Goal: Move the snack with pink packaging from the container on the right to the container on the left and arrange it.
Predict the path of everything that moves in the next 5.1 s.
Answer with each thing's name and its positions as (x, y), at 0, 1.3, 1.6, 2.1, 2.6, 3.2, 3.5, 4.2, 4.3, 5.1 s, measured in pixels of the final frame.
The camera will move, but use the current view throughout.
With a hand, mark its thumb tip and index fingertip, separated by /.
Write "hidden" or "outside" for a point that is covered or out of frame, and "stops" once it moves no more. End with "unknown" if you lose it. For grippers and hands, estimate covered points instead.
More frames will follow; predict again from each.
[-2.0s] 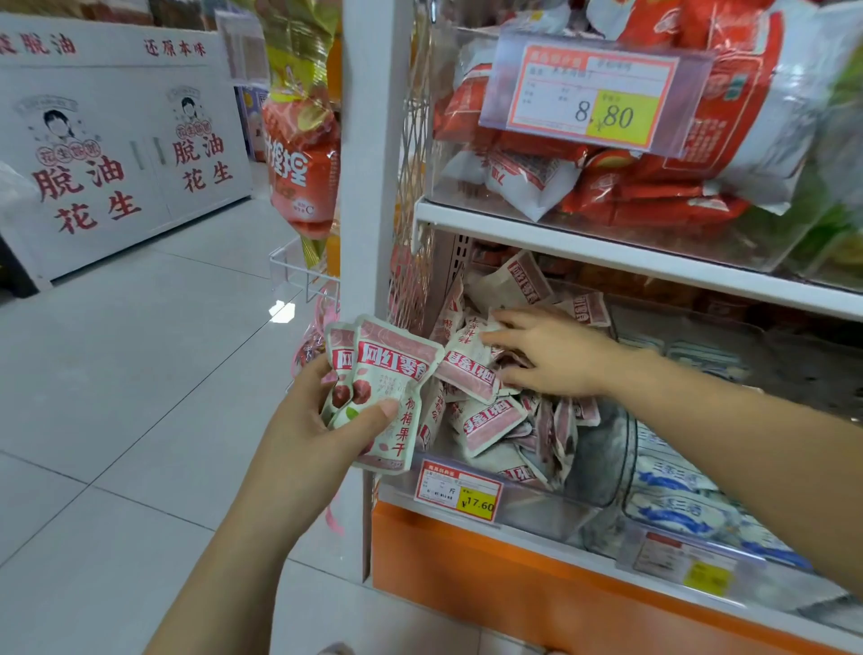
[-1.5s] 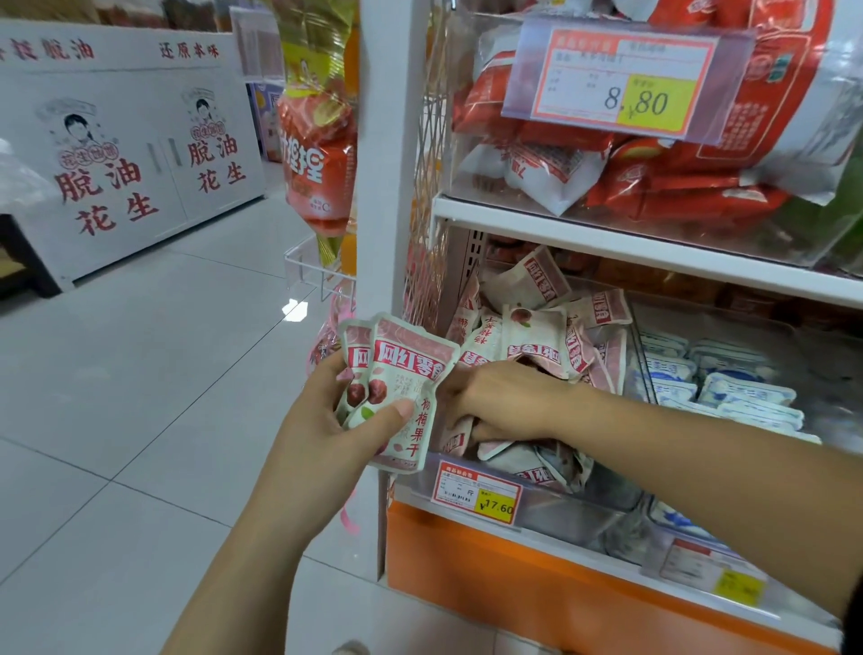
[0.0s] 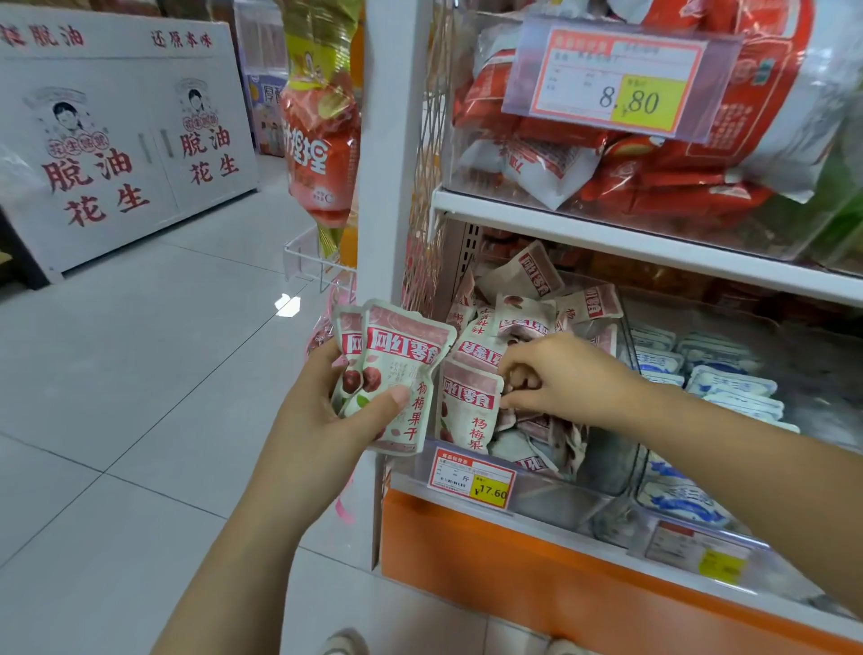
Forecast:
bunch of pink-and-white snack packets: (392, 375) (395, 377) (405, 373) (397, 373) (391, 373) (388, 374) (386, 377) (416, 386) (431, 393) (498, 375)
pink-and-white snack packet: (468, 406) (490, 442) (489, 427) (494, 411) (479, 404) (462, 411) (471, 417) (477, 441) stops
left hand: (408, 384)/(391, 344) (413, 385)/(396, 351) (421, 382)/(402, 346) (411, 381)/(397, 340) (404, 383)/(389, 340) (402, 382)/(384, 342) (401, 385)/(384, 348) (428, 403)/(416, 357) (441, 415)/(432, 365) (444, 400)/(446, 357)
right hand: (495, 400)/(501, 386) (520, 477)/(493, 442) (516, 443)/(488, 416) (515, 373)/(521, 380) (487, 372)/(499, 380) (466, 430)/(450, 365) (480, 409)/(451, 360) (485, 373)/(471, 331) (489, 356)/(480, 312) (500, 399)/(514, 362)

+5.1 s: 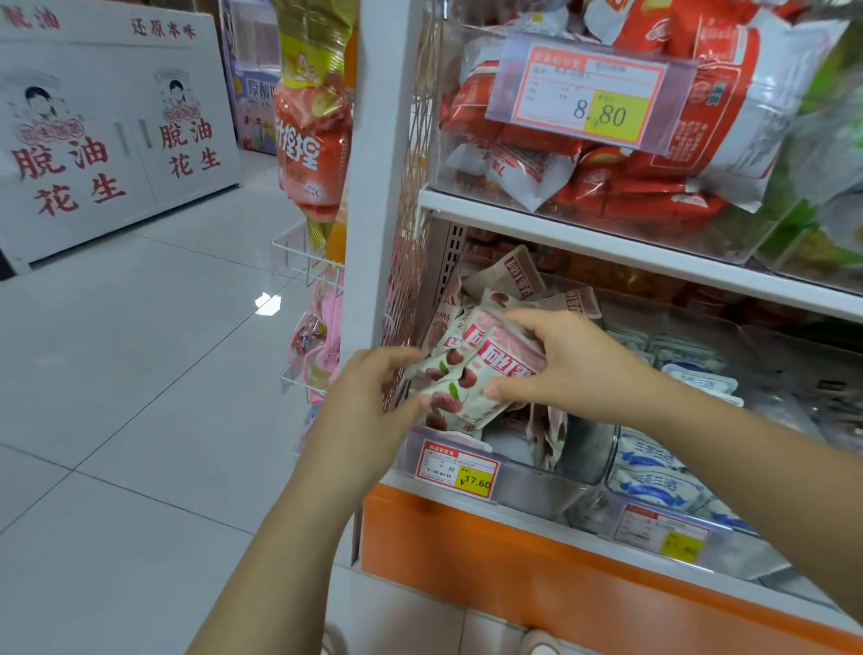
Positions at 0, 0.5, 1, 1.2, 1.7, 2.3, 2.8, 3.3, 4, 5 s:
bunch of pink-and-white snack packets: (479, 367) (460, 392) (454, 389) (451, 390) (473, 397) stops
stack of pink bayberry snack packets: hidden hidden hidden hidden (573, 425) (617, 405) (712, 425) (691, 415) (704, 417) (720, 467)
pink-and-white snack packet: hidden hidden hidden hidden hidden hidden (588, 453) (521, 445) (574, 402) (640, 442)
left hand: (427, 391)/(429, 350) (418, 420)/(433, 422) (422, 392)/(426, 386) (424, 387)/(427, 381) (454, 430)/(472, 406) (603, 378)/(595, 408) (585, 402)/(578, 371) (522, 412)/(516, 395) (566, 370)/(569, 370) (623, 421)/(648, 425)
right hand: (480, 389)/(494, 355) (454, 415)/(480, 386) (454, 394)/(454, 374) (439, 392)/(458, 396) (624, 409)/(613, 402) (674, 380)/(673, 380) (696, 405)/(718, 379) (690, 401)/(762, 363) (686, 410)/(690, 388) (719, 431)/(653, 421)

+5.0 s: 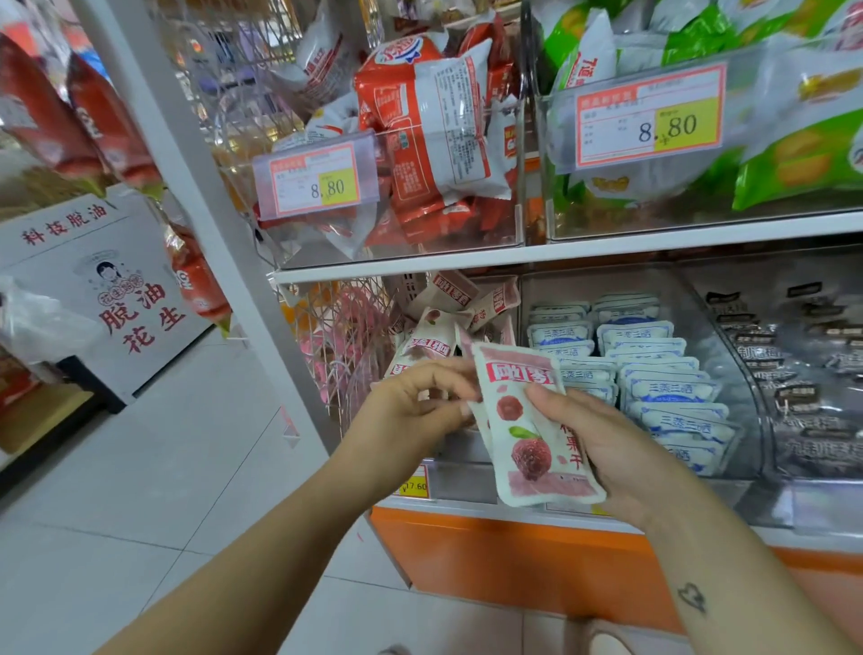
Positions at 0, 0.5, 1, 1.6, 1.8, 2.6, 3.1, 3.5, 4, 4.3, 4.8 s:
stack of pink bayberry snack packets: (534, 425) (577, 373) (565, 375) (511, 427) (525, 419) (598, 367) (579, 372) (559, 367) (464, 379) (450, 388) (458, 424)
pink-and-white snack packet: (425, 343) (434, 342) (409, 343) (434, 441) (459, 431) hidden hidden hidden hidden hidden hidden
pink-and-white snack packet: hidden (467, 366) (467, 366) hidden hidden (475, 372) (464, 395) (478, 419) hidden hidden hidden
left hand: (470, 406)/(476, 405) (417, 353)/(419, 349) (372, 329)/(379, 333) (429, 356)/(424, 371) (459, 348)/(462, 363) (465, 333)/(463, 336) (467, 359)/(452, 360) (482, 371)/(485, 365) (453, 368)/(442, 294) (442, 402)/(441, 338) (449, 426)/(465, 387)
right hand: (526, 395)/(490, 399) (588, 343)/(597, 345) (571, 345)/(580, 334) (505, 409)/(486, 383) (520, 399)/(499, 376) (594, 342)/(592, 336) (573, 347)/(573, 341) (556, 344)/(555, 335) (453, 371)/(466, 340) (432, 399)/(447, 357) (458, 420)/(466, 404)

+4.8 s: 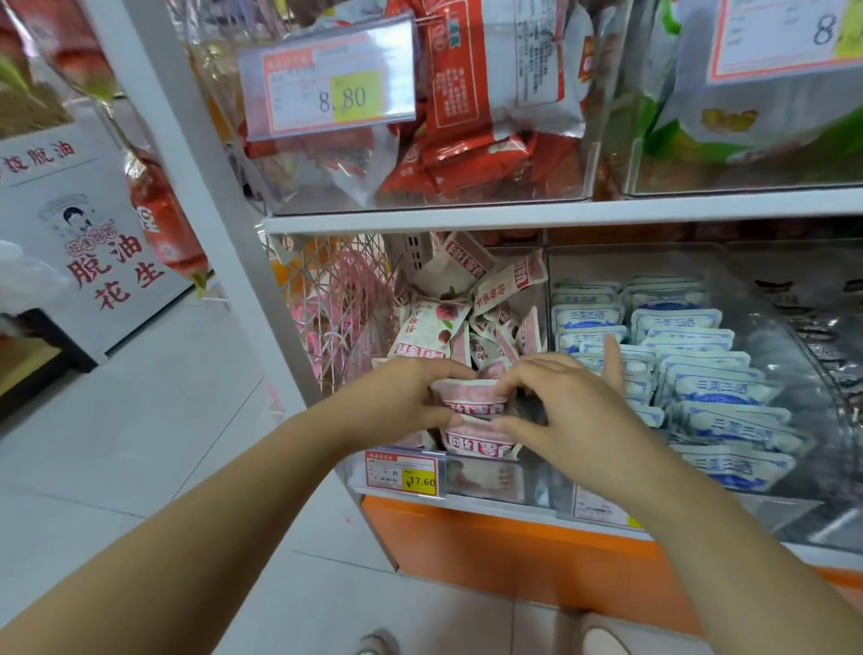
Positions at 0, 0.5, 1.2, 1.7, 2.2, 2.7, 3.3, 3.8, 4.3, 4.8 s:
stack of pink bayberry snack packets: (477, 416) (499, 432) (503, 442) (480, 437) stops
bunch of pink-and-white snack packets: hidden hidden (500, 361) (504, 362) (487, 340) (465, 404) (274, 381) (280, 385) (292, 421) (255, 385)
pink-and-white snack packet: (430, 331) (430, 331) (430, 331) (430, 331) (430, 331) (430, 331) (430, 331) (426, 317) (378, 391) hidden
left hand: (464, 417)/(483, 371) (505, 436)/(493, 393) (524, 442)/(509, 407) (506, 346)/(506, 334) (466, 317)/(471, 321) (396, 387)/(391, 365) (296, 383)/(304, 365) (301, 380)/(291, 364) (334, 388)/(325, 367) (285, 391)/(238, 352)
right hand: (480, 412)/(488, 393) (508, 405)/(481, 395) (546, 383)/(524, 365) (546, 379)/(523, 364) (546, 370)/(537, 348) (469, 412)/(477, 401) (419, 320)/(413, 298) (415, 318)/(436, 281) (391, 399)/(400, 370) (408, 346)/(410, 347)

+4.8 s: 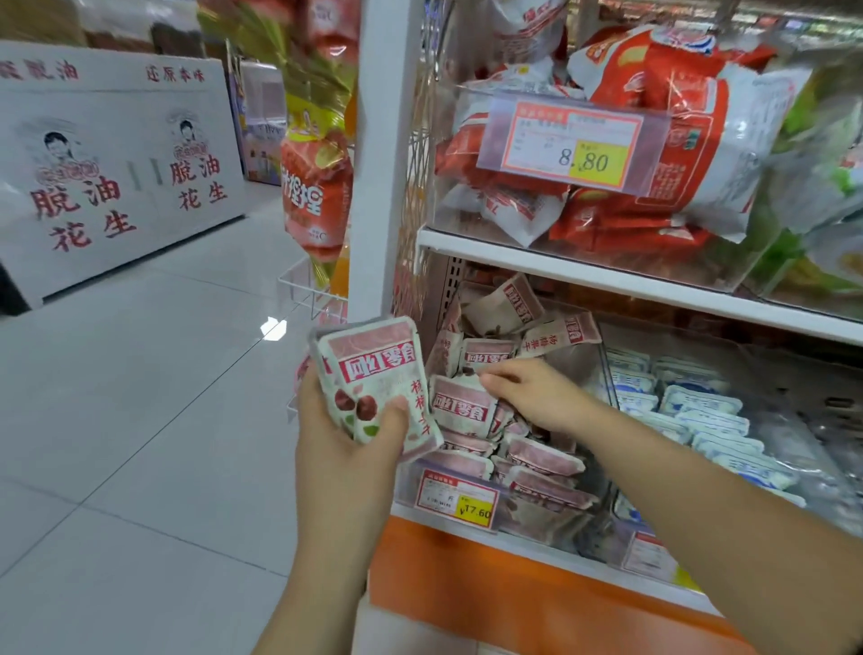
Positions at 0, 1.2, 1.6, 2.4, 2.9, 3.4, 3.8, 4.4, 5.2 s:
bunch of pink-and-white snack packets: (378, 388) (395, 348) (392, 350) (396, 346) (406, 350) (407, 351) (409, 346) (420, 345) (424, 346)
pink-and-white snack packet: hidden (471, 378) (478, 384) (569, 358) (544, 350) (547, 369) (532, 357) (532, 357) hidden
left hand: (399, 399)/(356, 350) (413, 381)/(380, 309) (416, 382)/(386, 307) (418, 378)/(376, 304) (426, 380)/(386, 307) (428, 380)/(399, 303) (429, 379)/(418, 308) (434, 374)/(437, 314) (439, 376)/(451, 316)
right hand: (480, 376)/(472, 376) (442, 441)/(427, 427) (479, 382)/(489, 363) (577, 375)/(578, 343) (557, 371)/(545, 342) (560, 401)/(569, 387) (549, 382)/(541, 338) (526, 350)/(521, 334) (554, 389)/(555, 392)

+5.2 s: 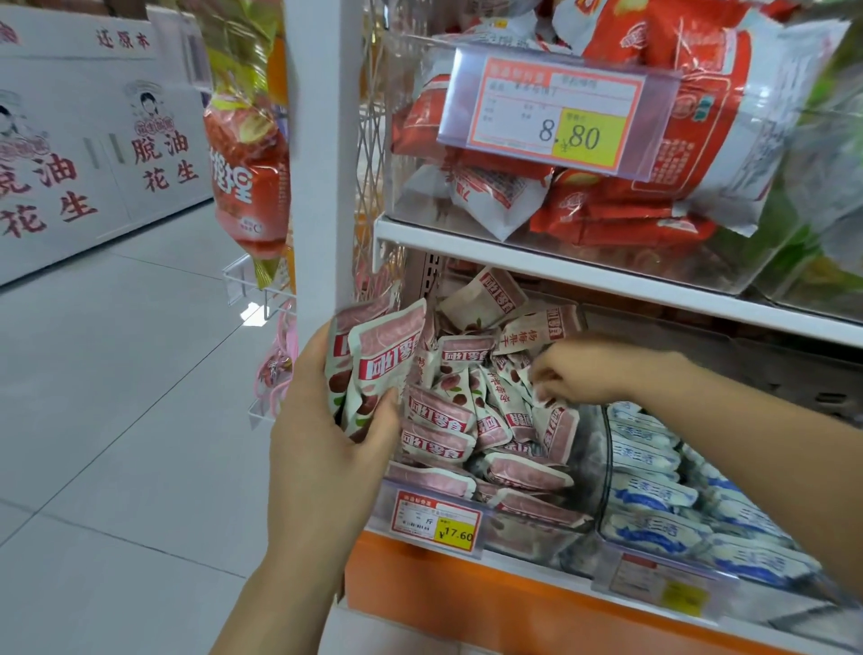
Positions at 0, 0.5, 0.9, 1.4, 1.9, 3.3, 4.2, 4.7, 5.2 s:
bunch of pink-and-white snack packets: (378, 365) (376, 363) (365, 361) (369, 359) (369, 359) (395, 363) (375, 358) (454, 417) (578, 507)
pink-and-white snack packet: (453, 389) (448, 381) (434, 382) (449, 375) (441, 405) (442, 419) stops
pink-and-white snack packet: hidden hidden hidden hidden hidden (465, 379) (440, 404) (448, 405) (461, 407)
left hand: (403, 391)/(405, 331) (403, 388)/(402, 323) (394, 391)/(384, 322) (399, 388)/(391, 322) (398, 385)/(389, 321) (416, 390)/(412, 329) (400, 387)/(395, 319) (461, 448)/(458, 374) (592, 556)/(581, 457)
right hand: (538, 390)/(539, 393) (455, 396)/(487, 394) (427, 402)/(460, 412) (472, 359)/(465, 354) (405, 370)/(410, 397) (483, 383)/(462, 383) (407, 372)/(411, 386) (518, 414)/(498, 324) (573, 558)/(588, 514)

